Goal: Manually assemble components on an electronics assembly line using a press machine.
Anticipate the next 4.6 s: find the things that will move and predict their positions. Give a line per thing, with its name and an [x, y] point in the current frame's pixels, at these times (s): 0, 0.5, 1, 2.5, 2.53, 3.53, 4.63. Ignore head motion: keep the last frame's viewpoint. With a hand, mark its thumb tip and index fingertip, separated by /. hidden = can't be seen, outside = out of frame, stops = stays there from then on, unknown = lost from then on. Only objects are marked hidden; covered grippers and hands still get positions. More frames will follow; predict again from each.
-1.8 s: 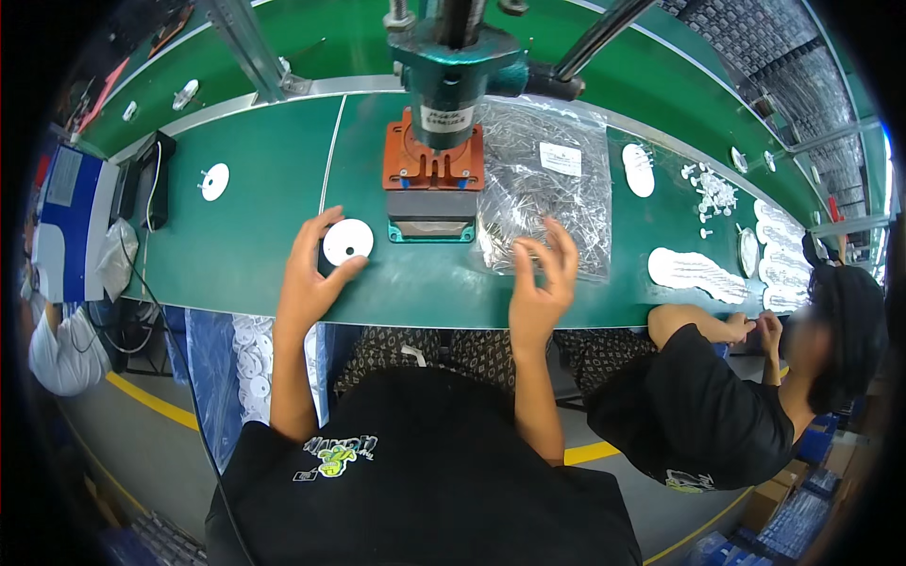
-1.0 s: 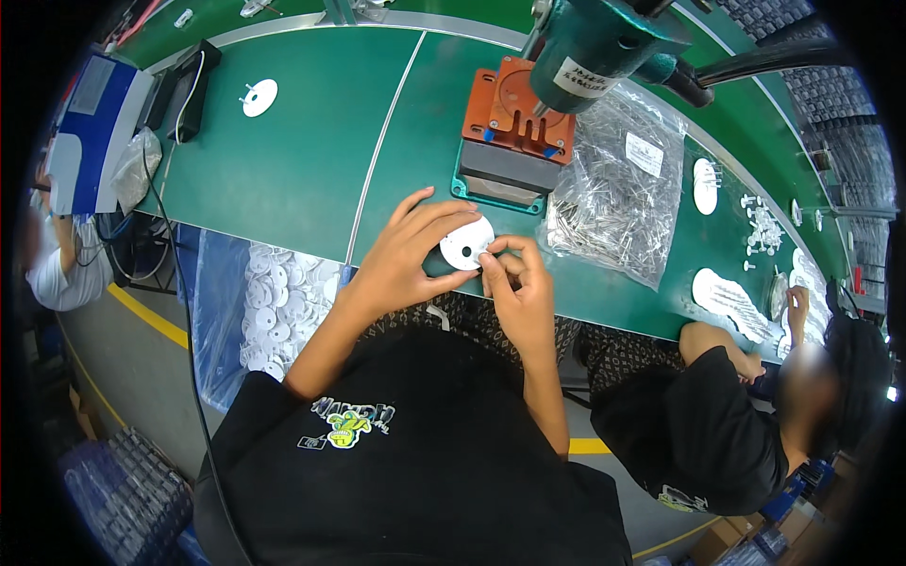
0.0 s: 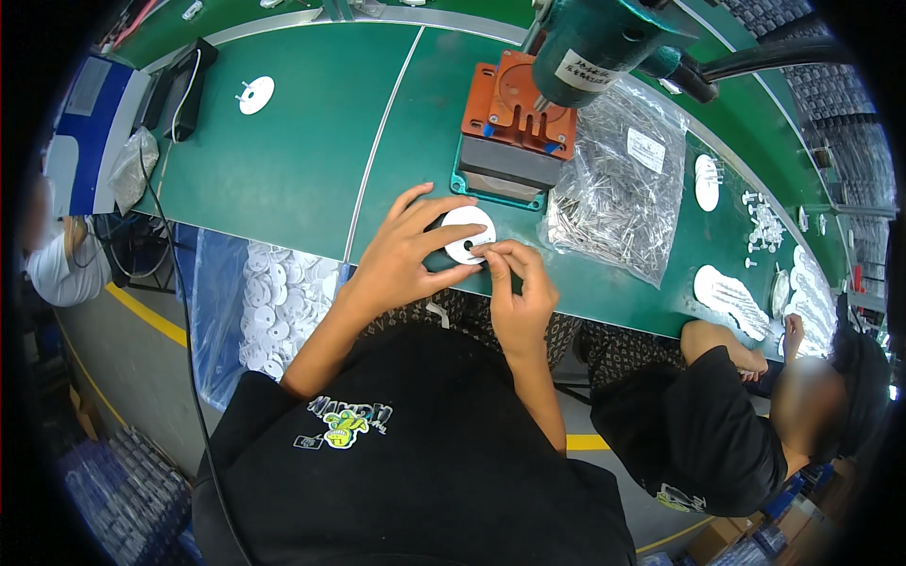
white plastic disc: [467, 235] [480, 212] [535, 102] [519, 100] [519, 98] [492, 211] [698, 194]
metal press lever with red knob: [786, 55] [786, 55] [786, 55] [655, 196] [673, 196] [766, 53] [766, 53]
left hand: [470, 266]/[481, 230] [468, 250]/[479, 219] [528, 152]/[518, 104] [509, 131]/[511, 68] [509, 130]/[512, 69] [472, 227]/[484, 214] [273, 102]/[264, 87]
right hand: [487, 254]/[495, 243] [487, 260]/[493, 248] [511, 254]/[514, 242] [663, 437]/[603, 377] [668, 438]/[638, 380] [483, 252]/[503, 218] [685, 194]/[703, 192]

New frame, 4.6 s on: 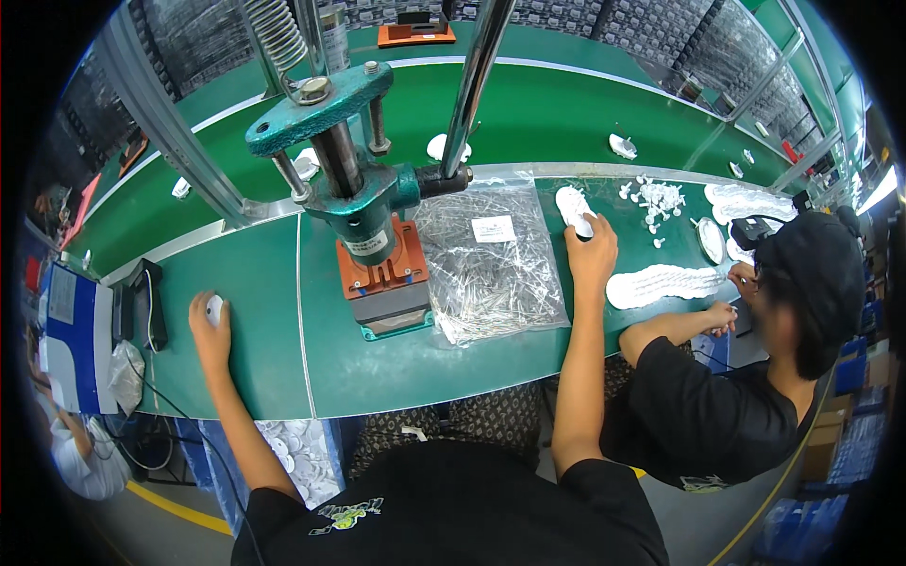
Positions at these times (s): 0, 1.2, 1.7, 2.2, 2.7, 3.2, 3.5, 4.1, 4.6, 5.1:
white plastic disc: [214, 310] [394, 369] [395, 370] [394, 366] [398, 364] [398, 366] [396, 365] [393, 363] [390, 353] [382, 245]
small metal pin: hidden hidden hidden [484, 308] [454, 342] [422, 363] [421, 364] hidden hidden hidden
left hand: [220, 304]/[209, 292] [390, 350]/[393, 347] [420, 393]/[399, 337] [419, 387]/[403, 337] [422, 388]/[406, 344] [418, 378]/[389, 331] unknown
right hand: [570, 228]/[586, 216] [450, 316]/[449, 304] [470, 316]/[470, 304] [489, 298]/[482, 300] [461, 340]/[455, 332] [422, 365]/[433, 356] [422, 366]/[432, 357] [410, 359]/[418, 351] [468, 358]/[481, 366] [448, 358]/[458, 367]

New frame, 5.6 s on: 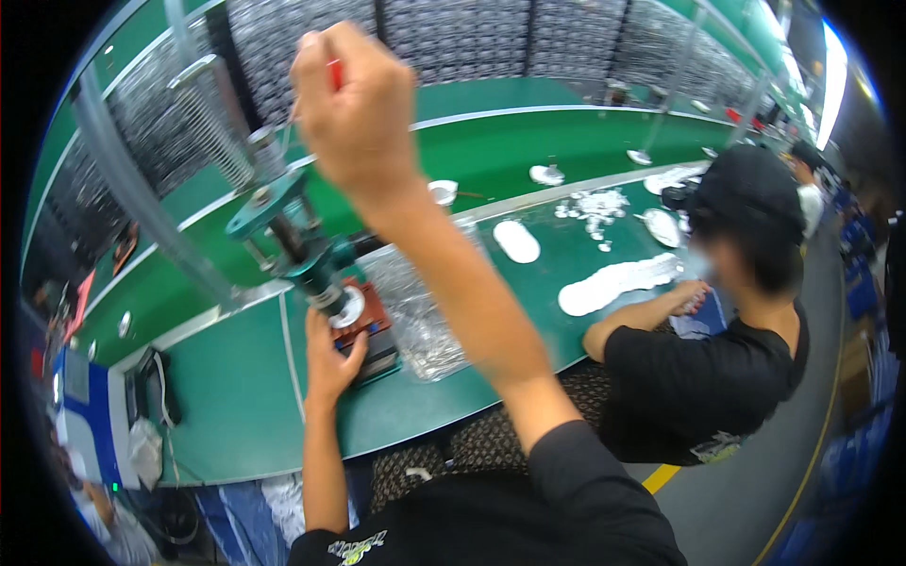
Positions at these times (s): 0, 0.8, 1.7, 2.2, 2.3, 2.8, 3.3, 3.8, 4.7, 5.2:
white plastic disc: [347, 306] [343, 322] [525, 249] [527, 249] [528, 245] hidden hidden hidden hidden hidden
metal press lever with red knob: [337, 120] [360, 165] stops
left hand: [358, 336]/[332, 299] [349, 345]/[330, 320] [359, 413]/[343, 389] [363, 420]/[348, 398] [369, 432]/[359, 417] [363, 560]/[349, 564] [354, 472]/[327, 479] [377, 484]/[353, 480] [379, 491]/[356, 493] [375, 500]/[349, 493]
right hand: [302, 61]/[313, 58] [374, 325]/[403, 245] [515, 258]/[539, 242] [512, 256]/[542, 240] [523, 246]/[550, 231] [431, 384]/[428, 380] [425, 370]/[425, 368] [295, 465]/[292, 468] [295, 478]/[294, 478] [292, 481]/[292, 479]

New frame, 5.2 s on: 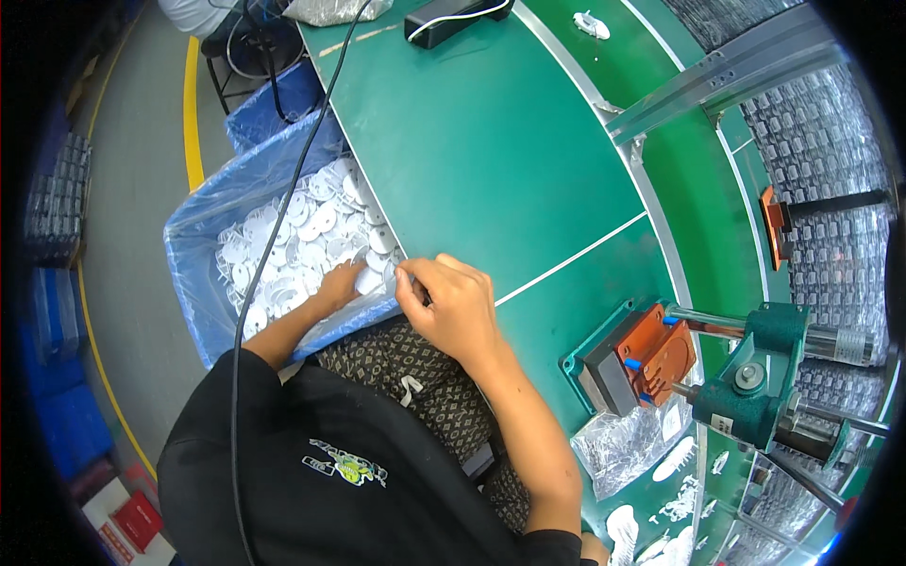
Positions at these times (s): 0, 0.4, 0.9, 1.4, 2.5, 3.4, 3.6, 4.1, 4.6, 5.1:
bunch of white plastic discs: hidden hidden [370, 268] [329, 254] [505, 197] [543, 199] [543, 209] [541, 173] [535, 179] [527, 173]
left hand: [363, 291]/[364, 259] [363, 277]/[365, 258] [365, 285]/[365, 263] [318, 248]/[325, 245] [511, 174]/[522, 169] [556, 118]/[562, 87] [543, 94]/[550, 72] [549, 97]/[552, 74] [321, 241]/[320, 226] [359, 282]/[361, 262]
right hand: [402, 272]/[405, 272] [395, 273]/[398, 272] [399, 270]/[402, 270] [402, 272]/[406, 275] [606, 250]/[606, 213] [612, 225]/[617, 208] [567, 241]/[601, 222] [487, 214]/[549, 174] [502, 208]/[562, 173] [508, 216]/[559, 177]

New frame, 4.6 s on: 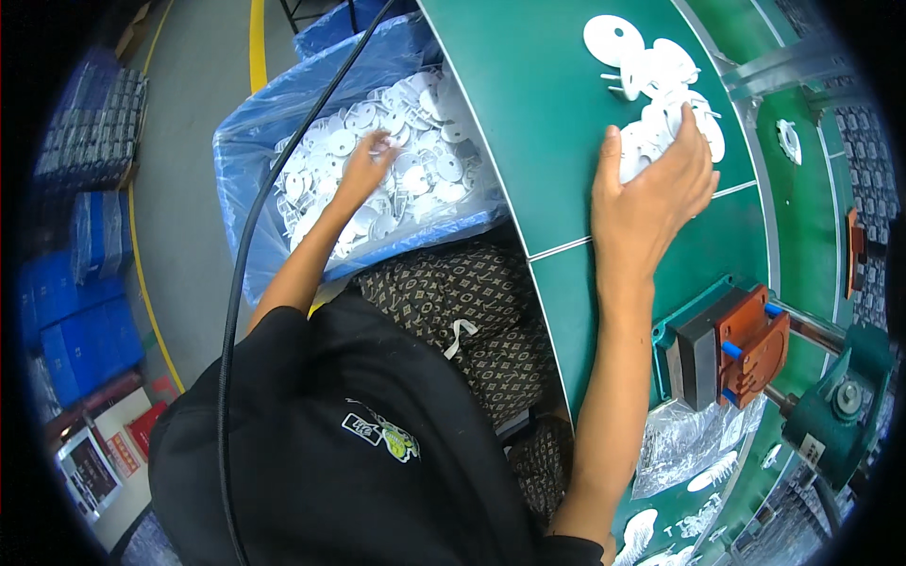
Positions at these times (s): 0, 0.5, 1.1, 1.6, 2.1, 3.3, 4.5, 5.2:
bunch of white plastic discs: hidden hidden hidden hidden [404, 197] [673, 67] [648, 51] hidden
left hand: [391, 155]/[392, 141] [426, 209]/[432, 189] [416, 220]/[417, 212] [407, 223]/[410, 218] [381, 201]/[391, 186] [661, 52]/[667, 35] [627, 31]/[642, 31] [639, 8]/[651, 7]
right hand: [612, 134]/[686, 107] [617, 145]/[680, 112] [617, 143]/[673, 112] [617, 144]/[669, 112] [616, 142]/[665, 114] [608, 133]/[696, 114] [613, 140]/[690, 122] [600, 126]/[672, 109]

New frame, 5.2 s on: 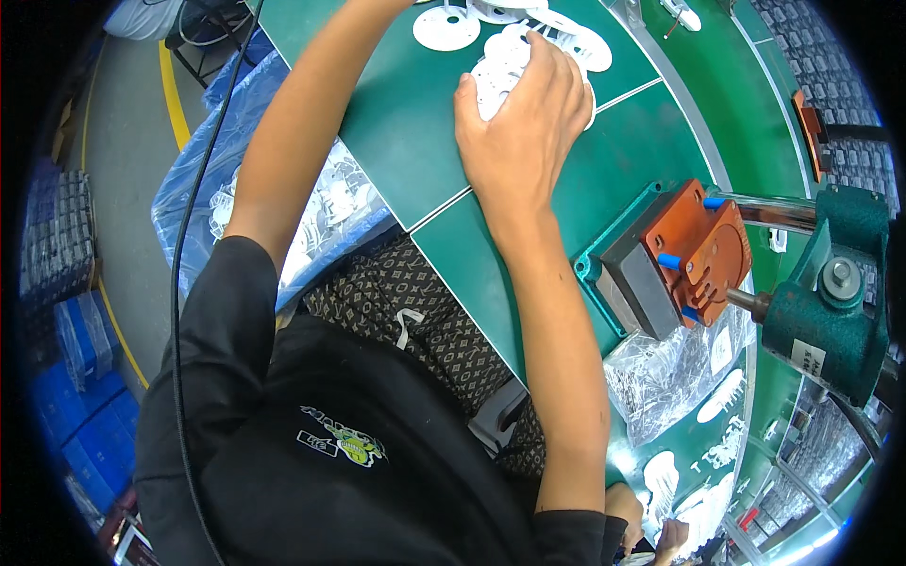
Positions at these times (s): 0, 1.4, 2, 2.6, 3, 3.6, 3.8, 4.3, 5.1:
bunch of white plastic discs: hidden hidden hidden hidden [356, 217] [313, 200] [320, 191] [331, 173] outside
left hand: outside [318, 223]/[300, 191] [357, 249]/[352, 216] [356, 233]/[361, 214] [356, 230]/[362, 218] [319, 215]/[304, 192] [328, 208]/[311, 185] [361, 201]/[313, 155] [498, 54]/outside
right hand: [466, 83]/[535, 38] [513, 74]/[556, 39] [526, 75]/[578, 51] [534, 77]/[575, 53] [532, 77]/[568, 52] [526, 76]/[560, 52] [525, 77]/[559, 53] [525, 80]/[556, 55] [526, 87]/[529, 68]

